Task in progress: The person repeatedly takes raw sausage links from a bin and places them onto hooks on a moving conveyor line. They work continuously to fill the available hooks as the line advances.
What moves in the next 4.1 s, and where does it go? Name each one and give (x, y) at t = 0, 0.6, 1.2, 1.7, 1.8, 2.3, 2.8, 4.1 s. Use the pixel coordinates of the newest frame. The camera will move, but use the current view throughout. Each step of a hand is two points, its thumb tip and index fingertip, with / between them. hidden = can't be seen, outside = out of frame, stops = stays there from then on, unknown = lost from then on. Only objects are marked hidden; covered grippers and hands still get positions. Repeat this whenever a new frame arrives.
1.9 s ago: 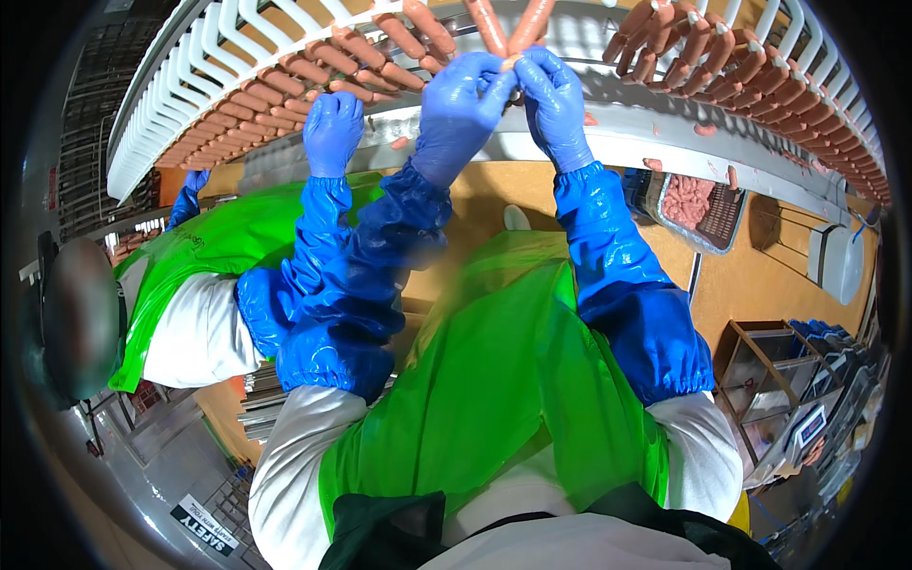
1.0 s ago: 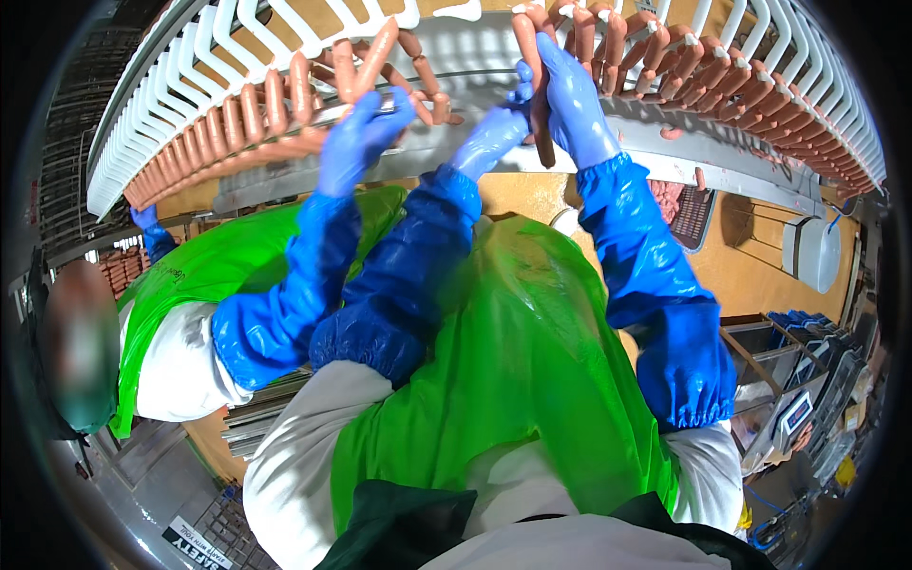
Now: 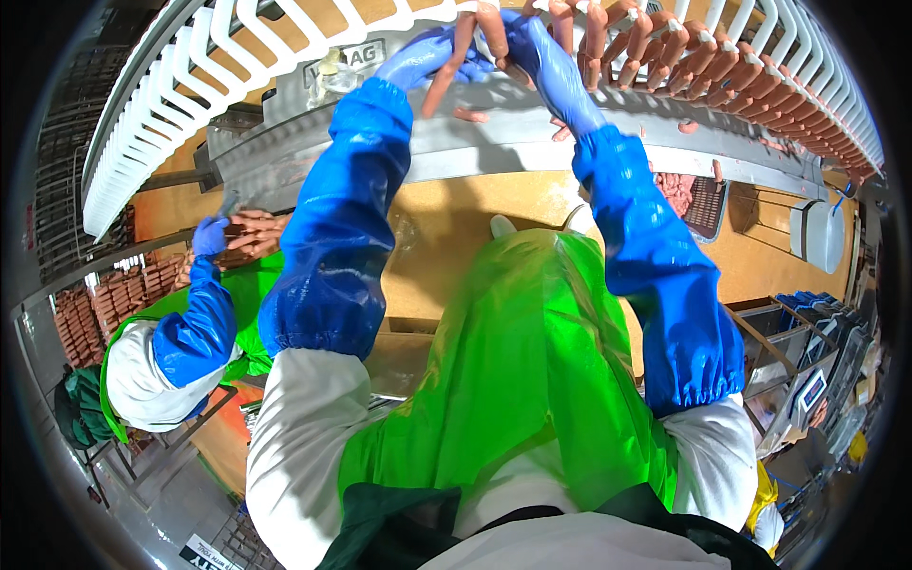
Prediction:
strand of linked sausages: (477, 43) (484, 46) (458, 39) (488, 29) (492, 43) (681, 5) stops
strand of linked sausages: hidden hidden hidden hidden hidden hidden (839, 142) (794, 88)
left hand: (469, 37)/(469, 56) (512, 52)/(519, 57) (491, 74)/(467, 63) (429, 22)/(448, 35) (517, 65)/(536, 54) (740, 234)/(733, 231) (839, 169)/(830, 152) (776, 140)/(773, 146)
right hand: (516, 38)/(496, 26) (504, 86)/(501, 86) (494, 63)/(490, 43) (495, 46)/(488, 35) (511, 90)/(507, 75) (807, 182)/(806, 177) (834, 158)/(830, 152) (791, 116)/(786, 115)

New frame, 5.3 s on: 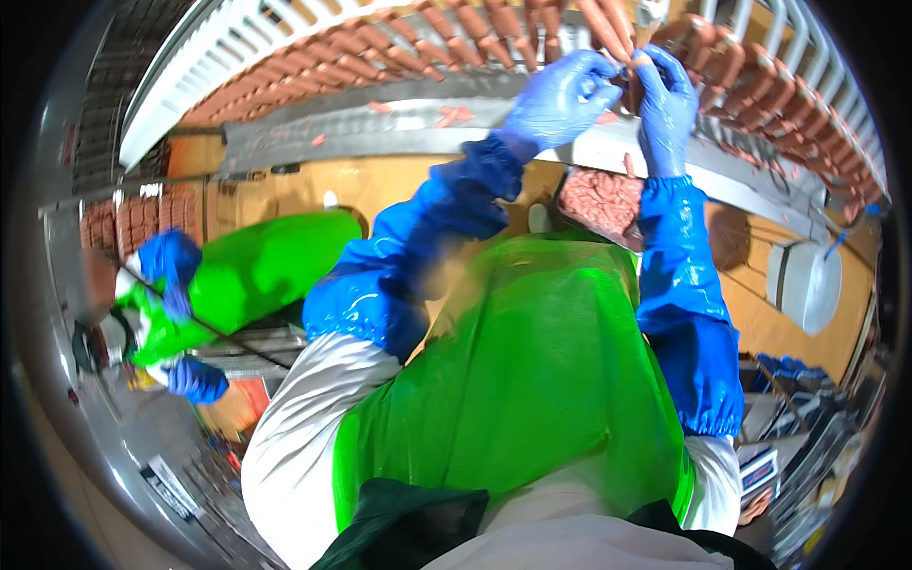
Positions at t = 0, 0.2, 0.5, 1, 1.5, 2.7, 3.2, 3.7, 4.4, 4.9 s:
strand of linked sausages: (616, 36) (611, 31) (655, 36) (636, 65) (613, 55) (532, 18) (488, 31) (471, 19) (466, 40) (466, 40)
broken sausage piece: (379, 107) (379, 107) (379, 107) (379, 107) (379, 107) (379, 107) (379, 107) (379, 107) (379, 107) (401, 102)
left hand: (616, 92)/(608, 75) (610, 94)/(599, 79) (585, 100)/(581, 109) (637, 50)/(645, 72) (593, 1)/(607, 10) (553, 31)/(538, 12) (514, 72)/(519, 73) (469, 26)/(485, 30) (354, 132)/(339, 127) (420, 102)/(414, 95)
right hand: (643, 56)/(639, 46) (610, 71)/(606, 78) (649, 88)/(648, 85) (687, 73)/(662, 73) (593, 75)/(612, 68) (535, 40)/(537, 31) (519, 57)/(521, 62) (492, 27)/(484, 20) (541, 85)/(548, 85) (468, 132)/(472, 124)

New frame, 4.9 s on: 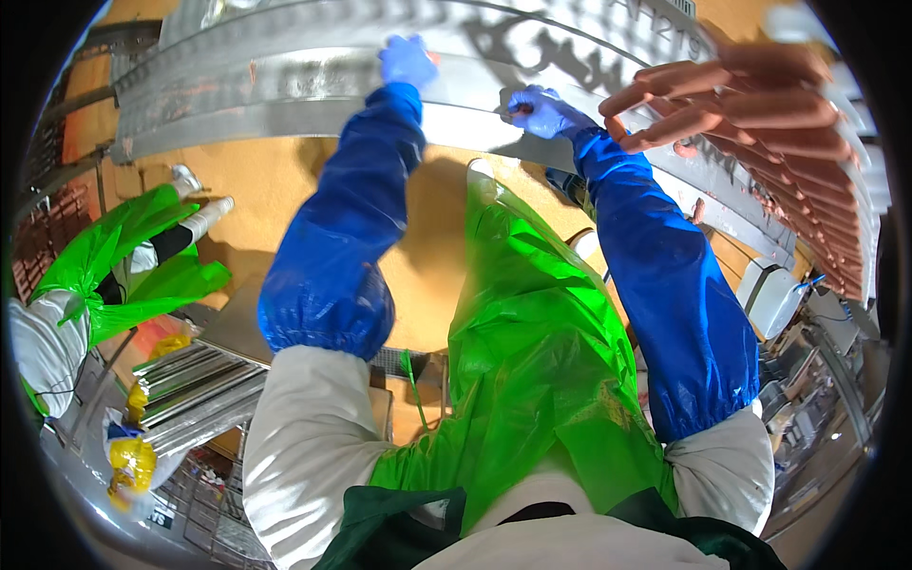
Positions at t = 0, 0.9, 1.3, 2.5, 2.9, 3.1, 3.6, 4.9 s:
strand of linked sausages: (720, 107) (720, 107) (720, 107) (720, 107) (720, 107) (720, 107) (773, 185) (786, 231)
broken sausage piece: (429, 58) (692, 241) hidden hidden hidden hidden hidden hidden
clump of sausage scraps: (522, 108) (695, 233) hidden hidden hidden hidden hidden hidden
left hand: (430, 56)/(418, 44) (644, 215)/(652, 192) (656, 179)/(658, 174) (752, 267)/(753, 249) (751, 179)/(749, 175) (770, 213)/(769, 205) (748, 280)/(748, 272) (762, 264)/(760, 259)
right hand: (513, 120)/(514, 108) (680, 208)/(688, 191) (705, 248)/(708, 238) (755, 302)/(752, 300) (775, 304)/(773, 304) (789, 300)/(787, 294) (824, 259)/(820, 254) (774, 259)/(763, 256)

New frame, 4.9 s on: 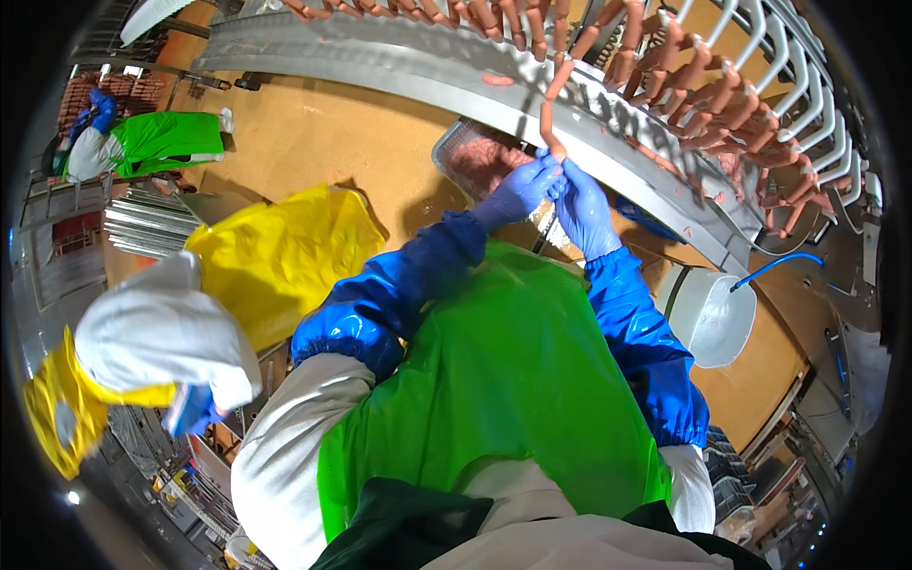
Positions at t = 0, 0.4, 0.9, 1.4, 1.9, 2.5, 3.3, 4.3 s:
strand of linked sausages: (553, 100) (552, 70) (535, 54) (521, 22) (516, 22) outside outside hidden
strand of linked sausages: hidden hidden hidden hidden hidden (718, 78) (647, 40) (584, 21)
left hand: (558, 172)/(567, 176) (557, 111)/(564, 128) (560, 114)/(564, 124) (542, 93)/(543, 82) (532, 27)/(556, 35) outside (641, 80)/(633, 69) (576, 64)/(579, 63)
right hand: (570, 159)/(547, 155) (569, 98)/(550, 99) (558, 72)/(550, 85) (525, 15)/(528, 30) (555, 47)/(552, 57) (516, 43)/(519, 52) (645, 79)/(641, 75) (578, 53)/(579, 66)

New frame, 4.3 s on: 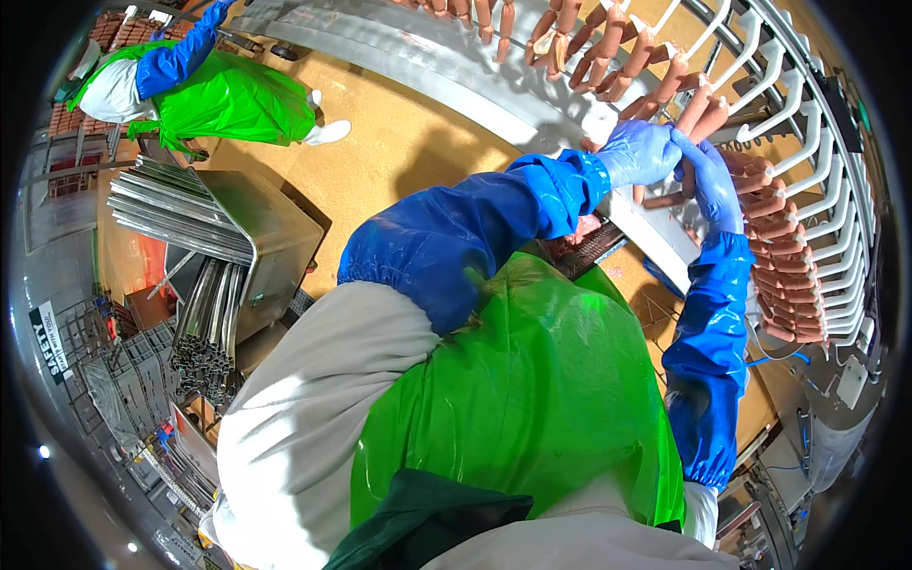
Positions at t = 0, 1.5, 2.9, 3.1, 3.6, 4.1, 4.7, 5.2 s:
strand of linked sausages: (698, 117) (642, 64) outside outside outside outside outside outside
sausage end link: hidden hidden (360, 63) (351, 59) (343, 93) hidden hidden hidden
left hand: (674, 148)/(671, 143) outside (381, 31)/(392, 46) (357, 26)/(367, 38) (364, 62)/(363, 73) outside outside/(323, 1) (342, 38)/(345, 39)
right hand: (676, 136)/(668, 145) (658, 96)/(651, 87) (373, 33)/(369, 38) (358, 19)/(350, 29) outside outside outside/(328, 1) outside

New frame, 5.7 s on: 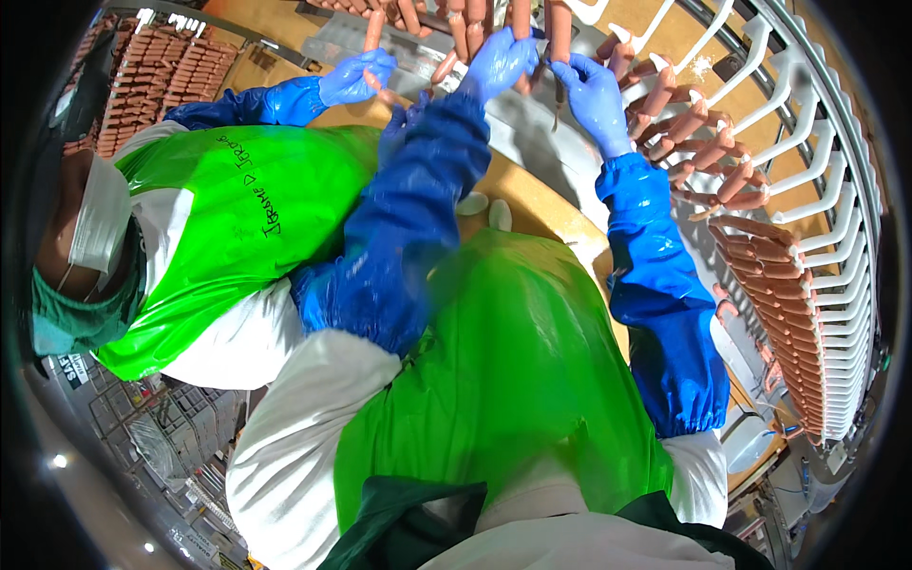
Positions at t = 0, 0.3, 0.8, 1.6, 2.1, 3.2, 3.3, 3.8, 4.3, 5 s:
strand of linked sausages: (539, 36) (540, 37) (609, 77) hidden hidden hidden hidden hidden hidden hidden
left hand: (539, 42)/(541, 44) (527, 60)/(533, 53) (486, 6)/(511, 24) (551, 200)/(546, 199) (581, 229)/(578, 217) (735, 347)/(736, 349) (732, 352)/(734, 353) (711, 401)/(723, 392) (710, 276)/(699, 244) (711, 272)/(709, 260)
right hand: (559, 65)/(558, 61) (534, 57)/(527, 50) (528, 42)/(536, 52) (621, 180)/(635, 177) (604, 167)/(610, 163) (703, 344)/(723, 342) (706, 355)/(720, 353) (711, 404)/(711, 398) (675, 424)/(675, 423) (668, 440)/(666, 439)

